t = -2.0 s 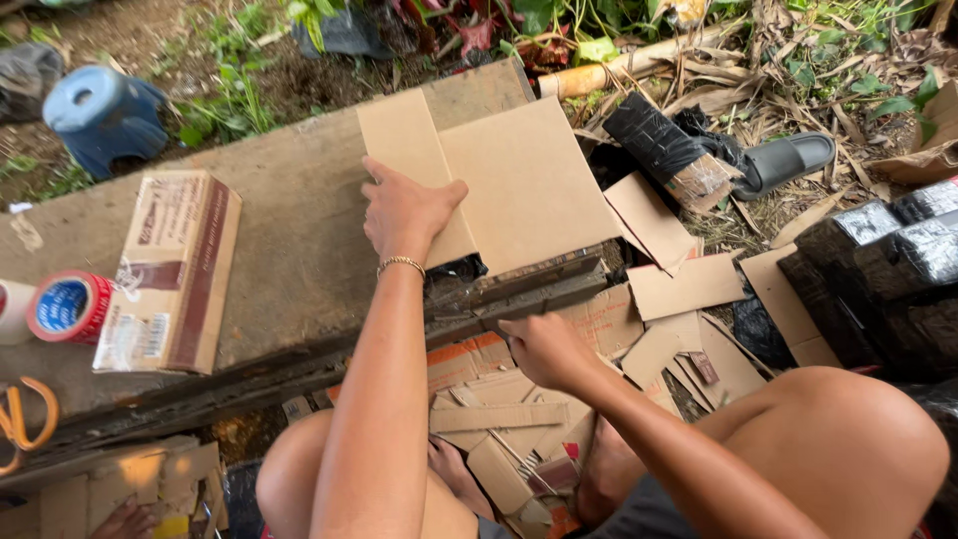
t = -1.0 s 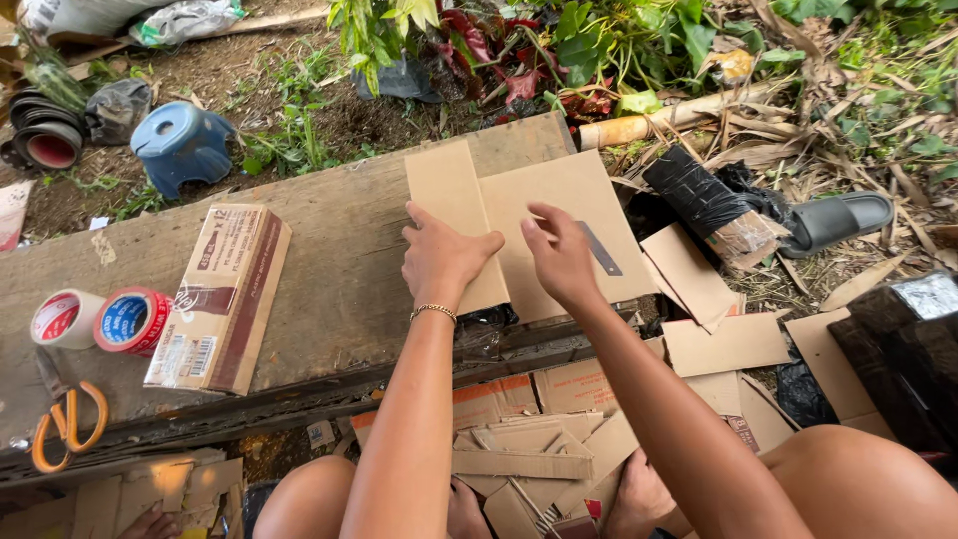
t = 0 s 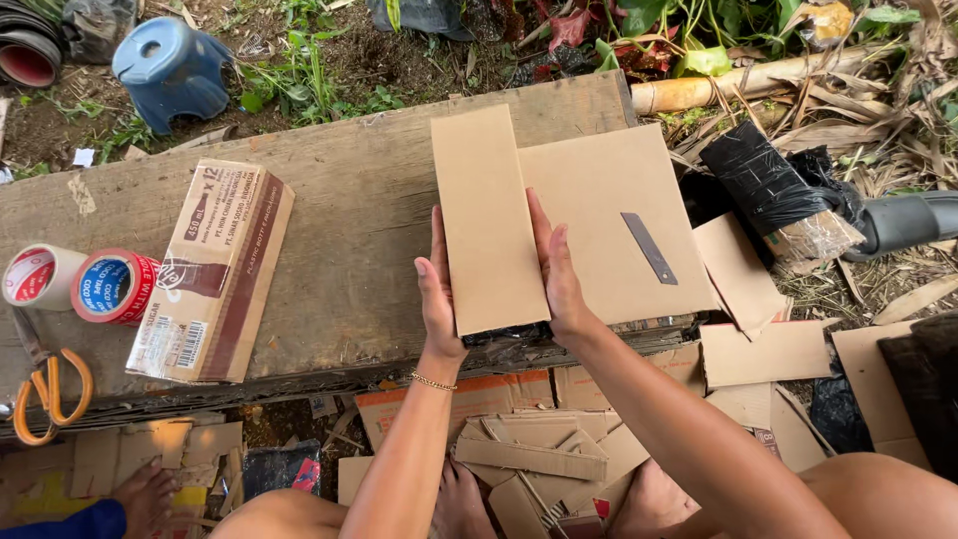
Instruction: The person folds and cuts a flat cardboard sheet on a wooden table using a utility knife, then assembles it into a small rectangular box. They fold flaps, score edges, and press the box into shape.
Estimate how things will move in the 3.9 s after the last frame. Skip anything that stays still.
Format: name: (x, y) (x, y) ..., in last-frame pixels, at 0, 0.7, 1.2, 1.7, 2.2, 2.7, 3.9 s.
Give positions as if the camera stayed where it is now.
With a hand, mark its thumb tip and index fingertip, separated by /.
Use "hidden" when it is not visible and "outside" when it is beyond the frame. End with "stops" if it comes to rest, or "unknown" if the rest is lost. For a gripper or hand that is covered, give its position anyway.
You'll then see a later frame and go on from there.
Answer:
brown cardboard wrap with blue label: (500, 222) (462, 244) (442, 246) (470, 241) (478, 230) (476, 224) (493, 229)
left hand: (417, 257)/(442, 207) (415, 295)/(403, 238) (408, 298)/(390, 245) (421, 262)/(453, 254) (398, 268)/(454, 248) (420, 267)/(454, 239) (490, 276)/(465, 218)
right hand: (562, 224)/(526, 192) (493, 268)/(488, 238) (473, 228)/(497, 267) (521, 227)/(505, 251) (536, 222)/(513, 242) (536, 223)/(517, 249) (515, 224)/(535, 189)

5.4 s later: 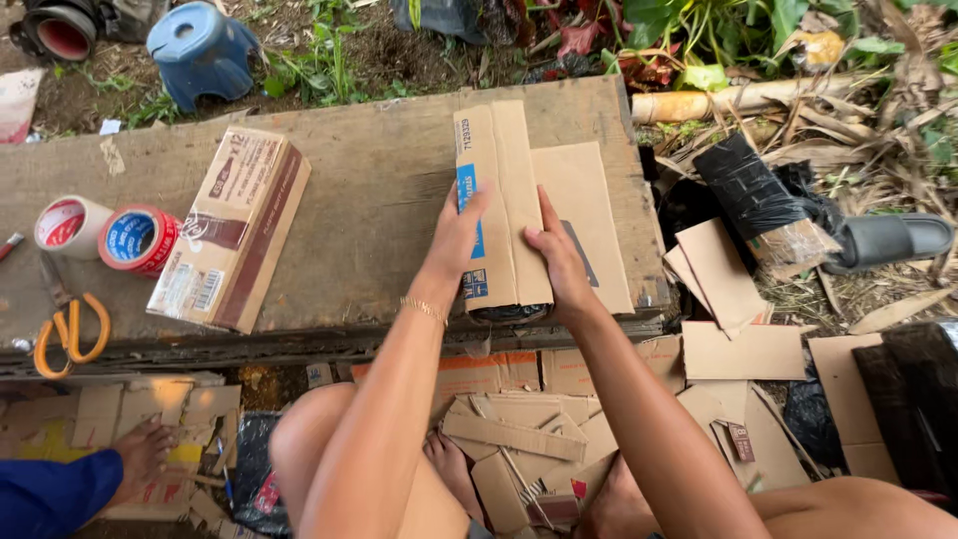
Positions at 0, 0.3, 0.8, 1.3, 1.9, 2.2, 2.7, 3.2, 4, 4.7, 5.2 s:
dark utility knife blade: (581, 255) (581, 255) (581, 255) (581, 255) (581, 255) (572, 236) (568, 189) (534, 135) (534, 142) (537, 174) (553, 252)
left hand: (492, 170)/(490, 167) (436, 242)/(452, 193) (470, 201)/(466, 166) (507, 182)/(495, 158) (509, 157)/(490, 148) (508, 160)/(499, 165) (505, 156)/(498, 159) (510, 156)/(490, 145) (512, 156)/(490, 144) (509, 154)/(497, 152) (513, 159)/(446, 143)
right hand: (528, 226)/(534, 180) (531, 226)/(531, 186) (523, 249)/(533, 186) (534, 187)/(532, 180) (558, 194)/(566, 190) (567, 255)/(587, 250) (564, 212)/(577, 204) (534, 152)/(528, 138) (532, 160)/(527, 154) (542, 188)/(535, 174) (558, 257)/(543, 247)

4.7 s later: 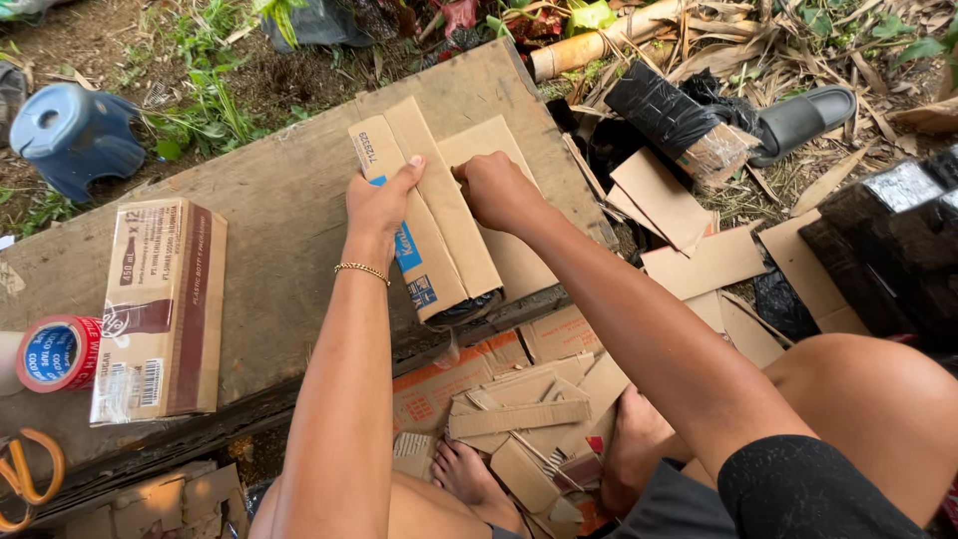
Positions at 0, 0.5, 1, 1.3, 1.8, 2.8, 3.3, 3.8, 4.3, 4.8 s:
dark utility knife blade: (454, 174) (488, 242) (509, 298) (537, 376) (518, 206) (442, 148) (448, 163) (496, 252) (541, 390) (548, 186)
left hand: (420, 163)/(410, 164) (425, 167)/(361, 170) (426, 168)/(364, 163) (424, 165)/(356, 163) (417, 165)/(394, 154) (421, 165)/(390, 150) (421, 165)/(394, 154) (422, 162)/(396, 149) (413, 165)/(390, 151) (414, 169)/(391, 160)
right hand: (465, 185)/(456, 174) (498, 246)/(483, 241) (531, 320)/(511, 295) (543, 377)/(533, 373) (526, 216)/(519, 196) (451, 162)/(441, 157) (458, 180)/(448, 172) (513, 274)/(496, 254) (545, 391)/(525, 371) (564, 187)/(566, 186)

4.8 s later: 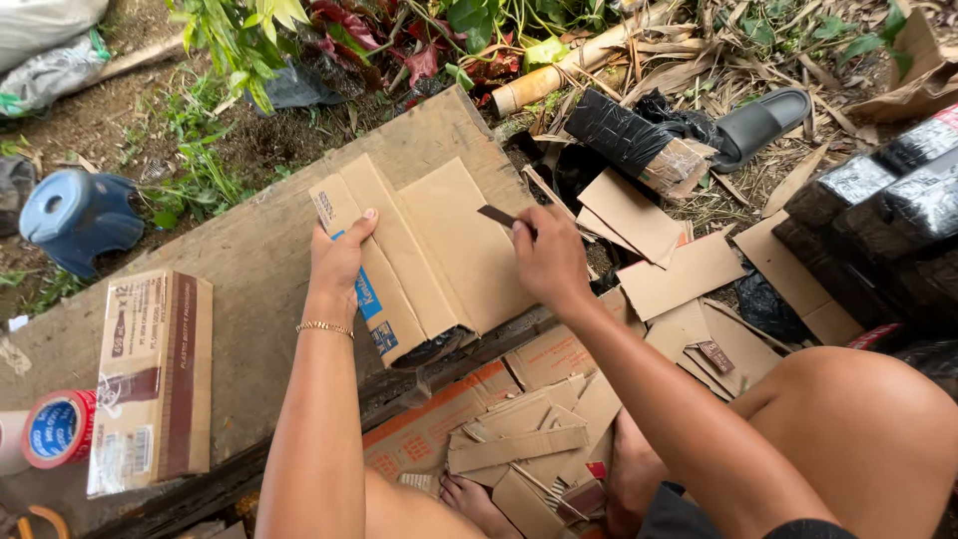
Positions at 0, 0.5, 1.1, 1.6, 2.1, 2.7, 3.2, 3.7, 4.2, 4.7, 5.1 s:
brown cardboard wrap with blue label: (398, 258) (397, 261) (391, 259) (394, 260) (400, 271) (414, 268) (408, 262) (420, 253) (426, 251) (403, 251) (408, 252)
dark utility knife blade: (498, 217) (513, 203) (523, 207) stops
left hand: (373, 210)/(352, 202) (371, 212)/(349, 205) (328, 226)/(360, 211) (320, 261)/(357, 234) (339, 270)/(378, 262) (356, 262)/(387, 253) (372, 269)/(387, 243) (410, 253)/(383, 219) (409, 246)/(377, 212) (325, 279)/(350, 229) (393, 266)/(352, 237)
right hand: (516, 216)/(519, 214) (516, 223)/(537, 197) (408, 259)/(411, 212) (409, 254)/(414, 221) (423, 257)/(404, 229) (425, 215)/(415, 257) (437, 219)/(415, 251) (457, 223)/(478, 192) (435, 242)/(446, 193) (465, 218)/(440, 191) (426, 239)/(423, 198)

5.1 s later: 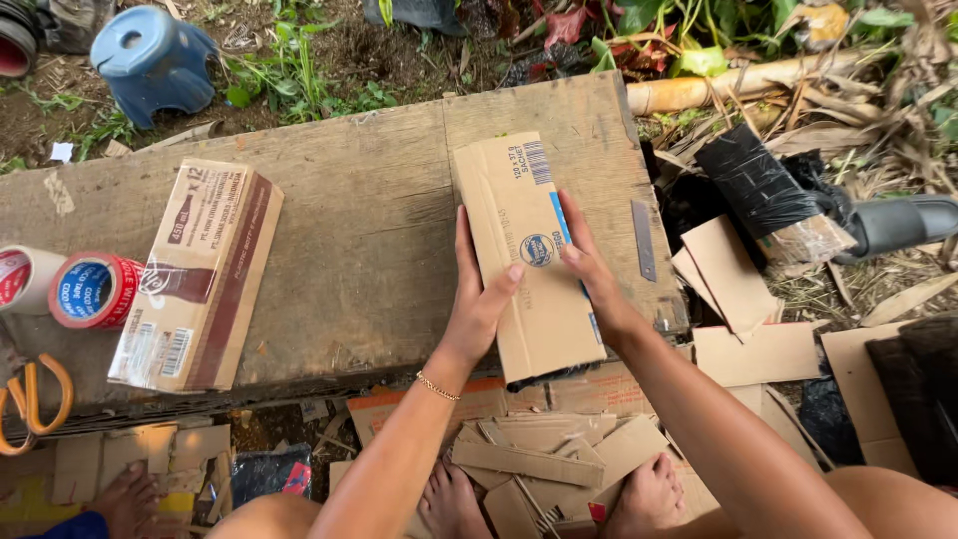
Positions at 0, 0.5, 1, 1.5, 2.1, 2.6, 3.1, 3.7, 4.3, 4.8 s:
brown cardboard wrap with blue label: (528, 255) (529, 264) (536, 256) (537, 273) (471, 284) (527, 215) (526, 229) (533, 236) (479, 257) (479, 256)
left hand: (514, 269)/(465, 212) (526, 272)/(473, 231) (542, 275)/(460, 230) (516, 250)/(480, 239) (437, 298)/(433, 210) (552, 248)/(481, 203) (530, 235)/(486, 190) (545, 265)/(555, 217) (466, 322)/(511, 257) (455, 322)/(496, 273)
right hand: (566, 254)/(559, 197) (552, 227)/(577, 272) (573, 219)/(565, 261) (559, 244)/(575, 265) (519, 368)/(544, 248) (530, 300)/(604, 222) (553, 254)/(585, 217) (564, 269)/(570, 237) (548, 305)/(557, 256) (571, 284)/(553, 257)

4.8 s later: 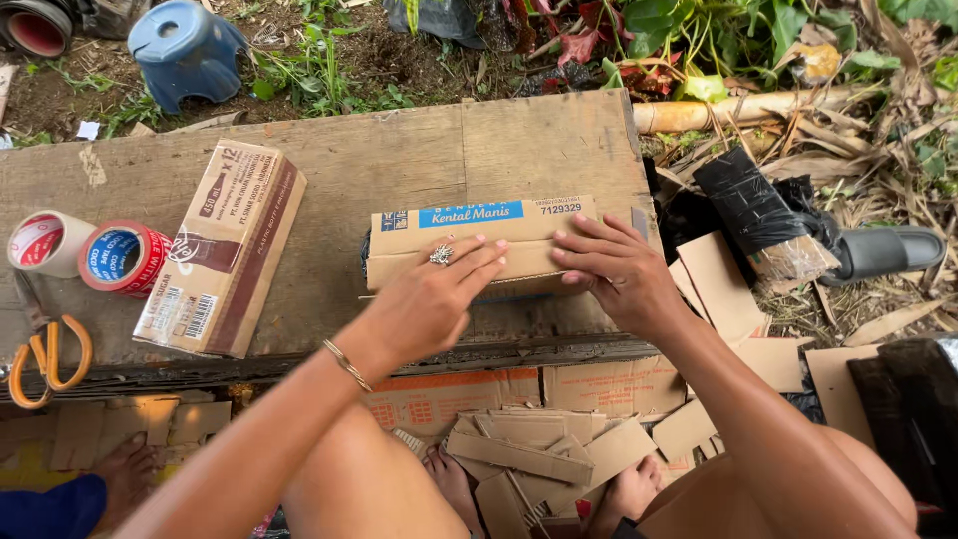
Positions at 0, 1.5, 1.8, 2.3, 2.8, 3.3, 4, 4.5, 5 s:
brown cardboard wrap with blue label: (482, 246) (515, 244) (511, 245) (503, 246) (504, 242) (499, 222) stops
dark utility knife blade: (641, 223) (642, 230) (629, 238) (620, 242) (628, 236) (624, 163) (606, 211) (605, 168) (582, 201)
left hand: (457, 306)/(497, 261) (520, 281)/(525, 265) (519, 286)/(523, 266) (517, 283)/(519, 261) (519, 282)/(522, 263) (535, 248)/(529, 232) stops
right hand: (564, 275)/(550, 250) (638, 274)/(625, 284) (626, 273)/(615, 290) (629, 273)/(616, 291) (623, 273)/(608, 289) (624, 197)/(605, 216) (601, 241)/(586, 261) (609, 196)/(594, 218) (592, 228)/(581, 253)

